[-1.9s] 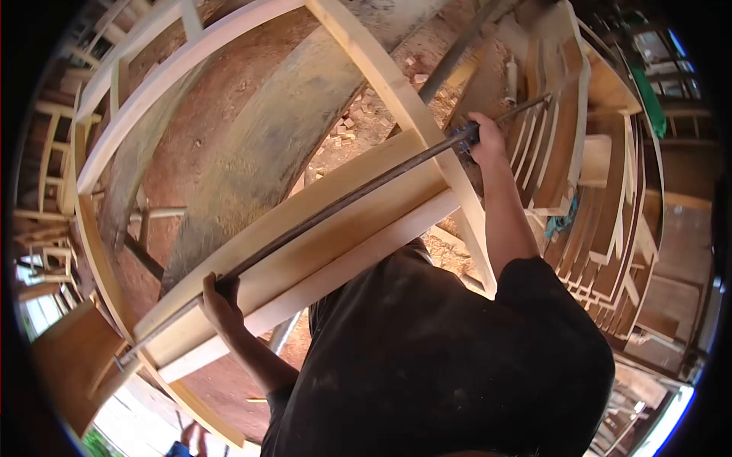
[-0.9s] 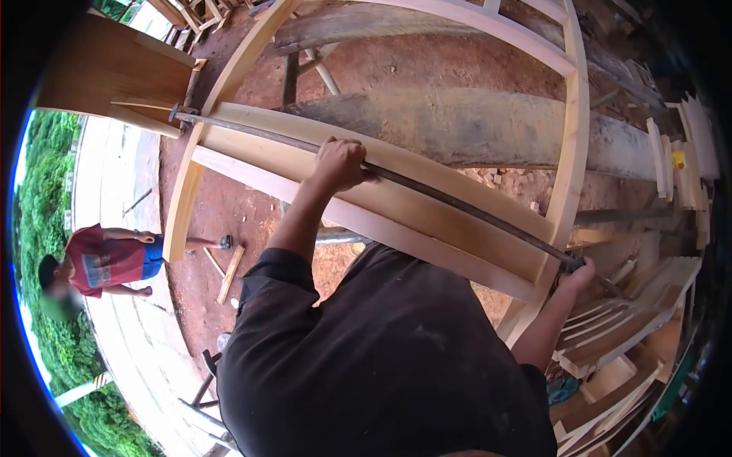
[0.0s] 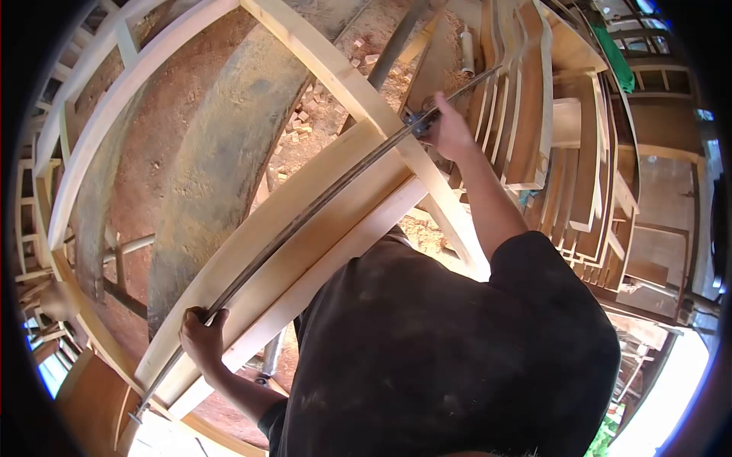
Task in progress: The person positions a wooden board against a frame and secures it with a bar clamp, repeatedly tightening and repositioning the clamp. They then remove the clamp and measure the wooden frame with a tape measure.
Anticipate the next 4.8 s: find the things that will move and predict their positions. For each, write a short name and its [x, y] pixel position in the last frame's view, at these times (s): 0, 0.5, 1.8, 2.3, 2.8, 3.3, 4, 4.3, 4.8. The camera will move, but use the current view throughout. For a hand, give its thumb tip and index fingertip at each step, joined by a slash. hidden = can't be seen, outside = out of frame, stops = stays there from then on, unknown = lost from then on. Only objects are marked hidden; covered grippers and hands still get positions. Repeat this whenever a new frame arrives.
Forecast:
long metal bar clamp: [311, 210] [267, 229] [172, 270] stops
left hand: [223, 312]/[204, 314] [230, 301]/[203, 310] [304, 402]/[309, 386] [306, 438]/[309, 434] [261, 430]/[265, 430] [257, 439]/[260, 440] [214, 434]/[215, 431] [179, 420]/[182, 420] [101, 345]/[106, 346]
right hand: [434, 100]/[425, 106] [407, 120]/[413, 113] [304, 407]/[277, 400] [194, 372]/[184, 354] [179, 361]/[177, 345] [177, 389]/[168, 376] [185, 417]/[200, 407] [171, 407]/[189, 403] [169, 416]/[175, 407]

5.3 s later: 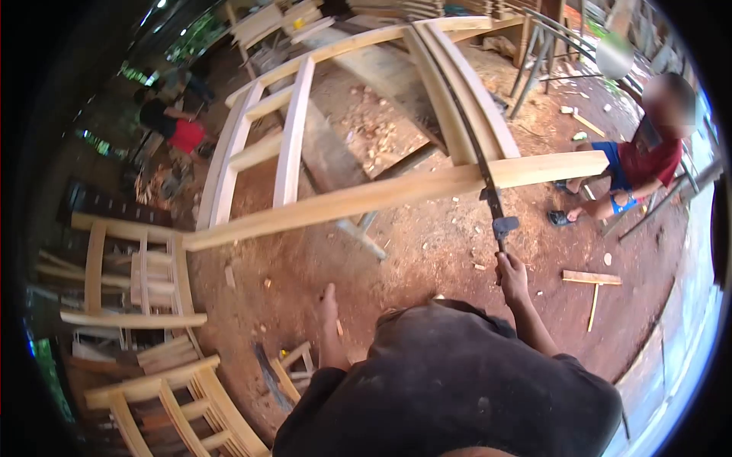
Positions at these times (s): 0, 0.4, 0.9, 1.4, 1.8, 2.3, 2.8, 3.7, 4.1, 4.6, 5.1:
long metal bar clamp: [470, 137] [465, 129] [462, 142] [459, 147] [454, 141] [458, 134] [461, 142] [472, 126] [471, 124] [476, 135] [474, 128]
left hand: [331, 287]/[330, 300] [350, 158]/[337, 161] [364, 135]/[350, 137] [475, 97]/[462, 96] [463, 86]/[457, 87] [464, 87]/[457, 87] [466, 84]/[461, 90] [478, 177]/[464, 167] [475, 180]/[462, 169] [475, 183]/[462, 181] [509, 184]/[500, 179]
right hand: [500, 252]/[494, 256] [501, 256]/[500, 259] [501, 261]/[499, 259] [510, 256]/[510, 256] [500, 260]/[503, 265] [502, 258]/[504, 262] [521, 256]/[518, 258] [517, 271]/[512, 277] [516, 272]/[510, 282] [517, 277]/[505, 285] [525, 286]/[528, 284]

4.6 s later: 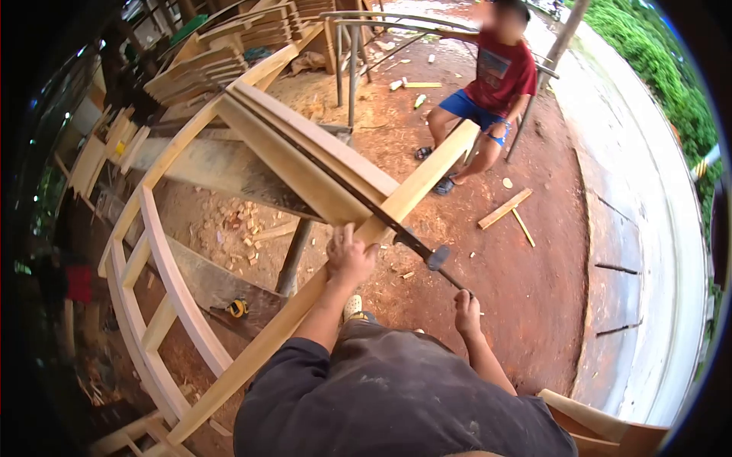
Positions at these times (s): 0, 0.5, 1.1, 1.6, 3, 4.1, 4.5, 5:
long metal bar clamp: [339, 179] [328, 171] [324, 171] [316, 164] [324, 170] [323, 171] [322, 169] [335, 181]
left hand: [374, 241]/[359, 245] [410, 228]/[398, 227] [302, 130]/[292, 134] [299, 134]/[295, 142] [298, 140]/[296, 142] [299, 141]/[297, 149] stops
right hand: [463, 287]/[456, 298] [475, 292]/[475, 286] [444, 277]/[449, 273] [442, 278]/[449, 281] [447, 280]/[448, 276] [466, 279]/[459, 287] [471, 275]/[464, 289] [472, 279]/[465, 292]

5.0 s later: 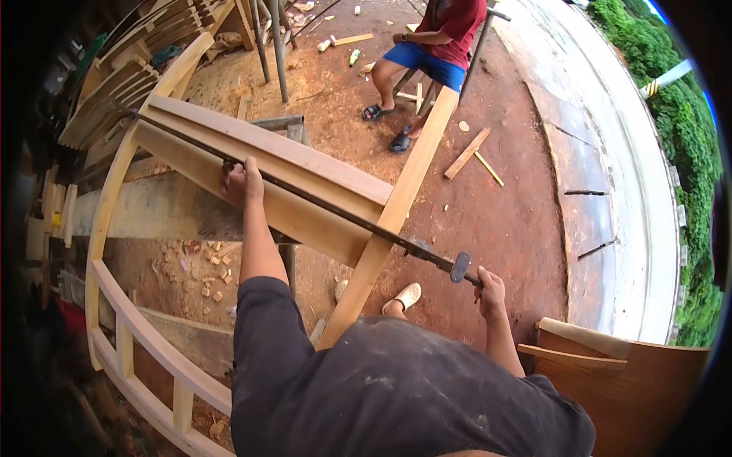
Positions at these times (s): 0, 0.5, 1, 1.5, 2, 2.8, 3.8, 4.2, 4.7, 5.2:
long metal bar clamp: [311, 199] [289, 189] [294, 191] [313, 200] [301, 192] [304, 193] [298, 188] [324, 187] [353, 181] [319, 195]
left hand: [249, 156]/[249, 166] [249, 157]/[246, 167] [248, 155]/[247, 163] [245, 156]/[246, 161] [247, 155]/[248, 161] [473, 259]/[454, 260] [471, 260]/[460, 262] [475, 262]/[465, 263] stops
right hand: [482, 264]/[478, 278] [475, 302]/[473, 299] [474, 251]/[468, 248] [508, 285]/[510, 278] [480, 306]/[472, 313] [479, 269]/[467, 278] [481, 305]/[471, 314] [497, 257]/[496, 247] [478, 282]/[480, 272] [491, 246]/[491, 241]

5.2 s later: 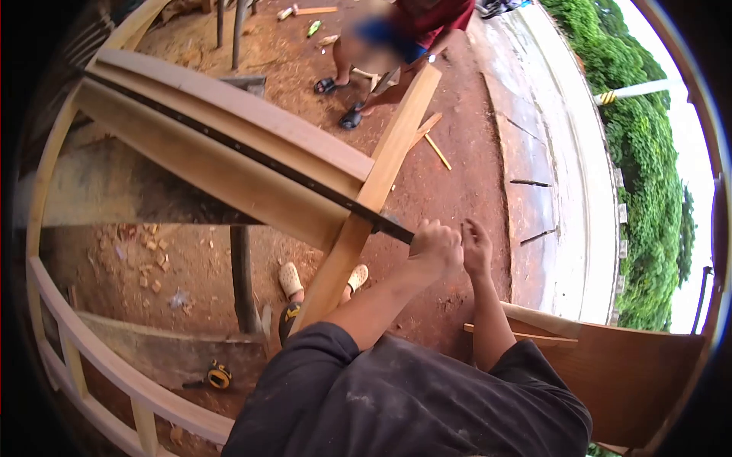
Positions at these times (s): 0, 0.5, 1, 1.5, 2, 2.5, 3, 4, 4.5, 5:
long metal bar clamp: [280, 167] [278, 171] [288, 172] [287, 174] [366, 198] [402, 210] [335, 189] [312, 149] [285, 156] [300, 176]
left hand: [455, 243]/[447, 243] [456, 243]/[446, 243] [455, 244]/[444, 242] [455, 243]/[440, 242] [442, 237]/[427, 235] [448, 230]/[432, 228] [456, 231]/[442, 233] [460, 233]/[460, 233] [459, 230]/[455, 227] [471, 229]/[455, 225]
right hand: [466, 230]/[464, 224] [461, 285]/[458, 280] [474, 228]/[471, 222] [441, 225]/[436, 220] [448, 271]/[451, 252] [446, 274]/[447, 252] [442, 263]/[436, 252] [443, 256]/[444, 271] [456, 251]/[449, 257] [469, 219]/[463, 210]

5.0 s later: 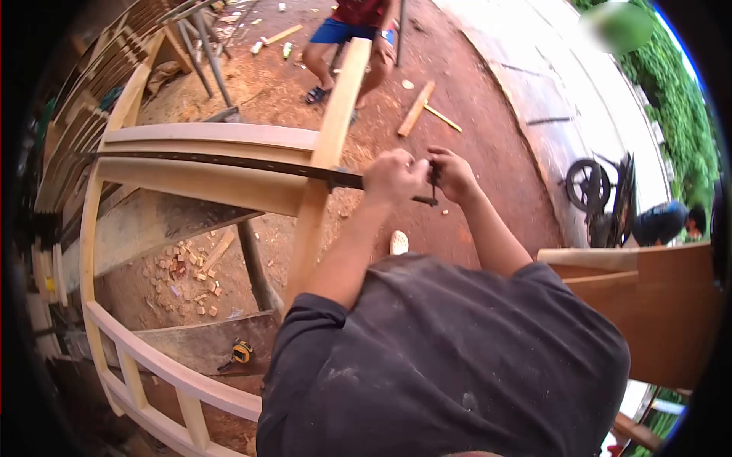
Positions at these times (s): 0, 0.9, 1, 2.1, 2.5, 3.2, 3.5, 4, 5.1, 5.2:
long metal bar clamp: [257, 165] [268, 164] [266, 164] [273, 165] [269, 166] [261, 162] [262, 164] [261, 160] [281, 156] [283, 155]
left hand: [418, 156]/[407, 160] [432, 225]/[417, 228] [429, 222]/[416, 223] [424, 226]/[425, 222] [420, 208]/[424, 228] [416, 211]/[420, 235] [416, 211]/[415, 234] [417, 210]/[416, 232] [423, 210]/[419, 235] [424, 209]/[420, 234]
right hand: [434, 154]/[428, 148] [428, 178]/[427, 181] [424, 188]/[426, 191] [427, 178]/[422, 184] [422, 189]/[420, 185] [401, 204]/[400, 204] stops

